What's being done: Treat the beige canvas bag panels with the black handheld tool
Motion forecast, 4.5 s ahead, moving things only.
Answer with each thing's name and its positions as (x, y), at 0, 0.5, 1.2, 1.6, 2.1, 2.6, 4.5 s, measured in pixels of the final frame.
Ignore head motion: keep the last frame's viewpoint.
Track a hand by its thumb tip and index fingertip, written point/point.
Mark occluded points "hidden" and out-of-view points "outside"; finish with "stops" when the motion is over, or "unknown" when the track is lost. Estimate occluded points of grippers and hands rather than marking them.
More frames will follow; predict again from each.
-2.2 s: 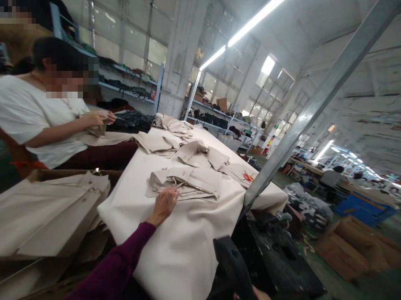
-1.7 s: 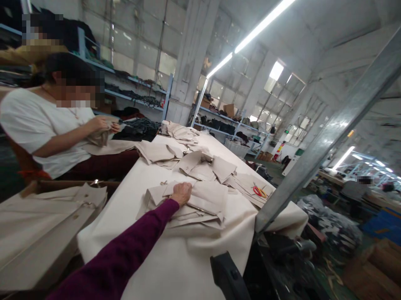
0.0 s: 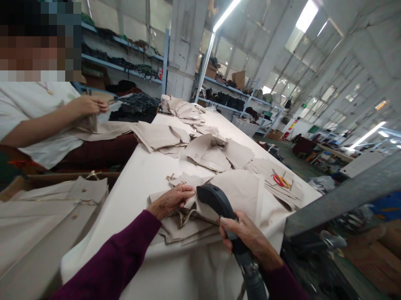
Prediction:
black handheld tool with hose: (221, 206) (211, 245) (212, 222) (283, 263) (280, 258) (295, 239) (227, 201)
beige canvas bag panel with zipper: (227, 188) (217, 200) (225, 197) (217, 201) (215, 198) (216, 201) (200, 196)
left hand: (196, 194)/(190, 200) (197, 194)/(190, 200) (198, 197)/(191, 202) (206, 202)/(200, 208) (224, 229)/(231, 223) (220, 230)/(230, 223) (209, 210)/(206, 218)
right hand: (220, 221)/(221, 229) (217, 291)/(219, 261) (211, 248)/(214, 252) outside (280, 279)/(285, 298) (293, 251)/(289, 261) (227, 212)/(229, 222)

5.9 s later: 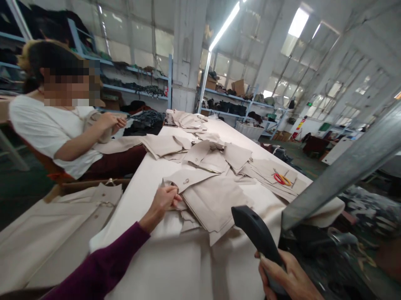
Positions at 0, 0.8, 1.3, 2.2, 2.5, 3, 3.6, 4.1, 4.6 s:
black handheld tool with hose: (258, 233) (227, 245) (268, 240) (266, 233) (253, 210) (262, 196) (263, 241) (259, 237) (266, 250)
beige canvas bag panel with zipper: (204, 197) (209, 196) (210, 196) (218, 192) (218, 193) (219, 196) (206, 192) (207, 190) (209, 190)
left hand: (181, 193)/(181, 194) (186, 214)/(193, 206) (191, 208)/(204, 204) (220, 189)/(217, 194) (218, 192)/(216, 196) (218, 193)/(218, 200) (222, 206)/(221, 212) stops
right hand: (258, 256)/(262, 278) (230, 269)/(229, 270) (270, 262)/(271, 275) (264, 251)/(264, 258) (252, 227)/(253, 238) (259, 206)/(261, 221) (266, 264)/(269, 278) (258, 253)/(264, 271) (267, 273)/(272, 292)

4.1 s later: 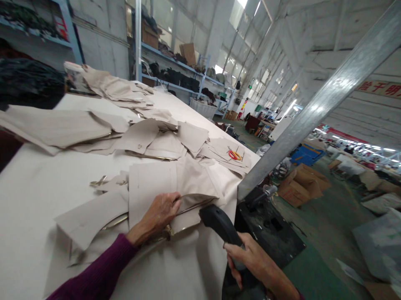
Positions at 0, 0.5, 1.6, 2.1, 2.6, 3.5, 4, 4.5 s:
black handheld tool with hose: (222, 225) (230, 237) hidden hidden hidden (154, 243) (156, 237) (159, 230)
beige canvas bag panel with zipper: (158, 188) (161, 187) (169, 158) (154, 175) (137, 195) (132, 193) (134, 206) (123, 213)
left hand: (180, 201)/(178, 210) (181, 202)/(180, 211) (166, 160)/(163, 166) unknown
right hand: (223, 243)/(229, 257) (234, 262)/(238, 275) unknown

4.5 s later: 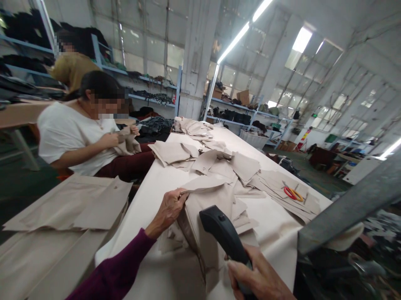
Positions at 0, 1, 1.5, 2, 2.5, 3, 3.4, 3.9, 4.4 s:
black handheld tool with hose: (225, 233) (224, 203) (291, 242) (288, 270) (246, 274) (274, 299) outside (314, 292) (344, 294)
beige canvas bag panel with zipper: (202, 212) (206, 230) (208, 216) (210, 206) (214, 210) (216, 227) (220, 235) (219, 239) (219, 234)
left hand: (189, 193)/(195, 195) (192, 203)/(194, 203) unknown
right hand: (228, 261)/(227, 261) (222, 220)/(225, 231) (293, 265)/(295, 292) outside outside outside outside outside outside

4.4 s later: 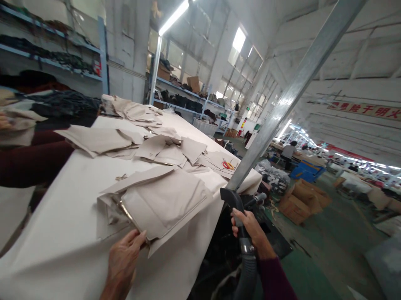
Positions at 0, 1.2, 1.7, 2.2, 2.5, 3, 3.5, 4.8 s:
black handheld tool with hose: (235, 203) hidden hidden (201, 210) (209, 210) (218, 218) (204, 214) (228, 192)
beige canvas bag panel with zipper: (164, 200) (171, 203) (175, 202) (166, 201) (162, 201) (164, 207) (165, 211) (167, 150)
left hand: (148, 230)/(148, 228) (122, 217)/(118, 220) (141, 189)/(137, 197) (154, 205)/(146, 201) (169, 216)/(168, 196) (165, 217)/(175, 208) (167, 193)/(163, 199) (159, 126)/(159, 131)

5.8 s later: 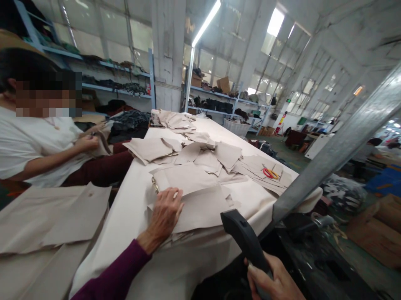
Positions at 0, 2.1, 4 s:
left hand: (182, 203)/(185, 195) (192, 231)/(199, 227) (181, 191)/(179, 190)

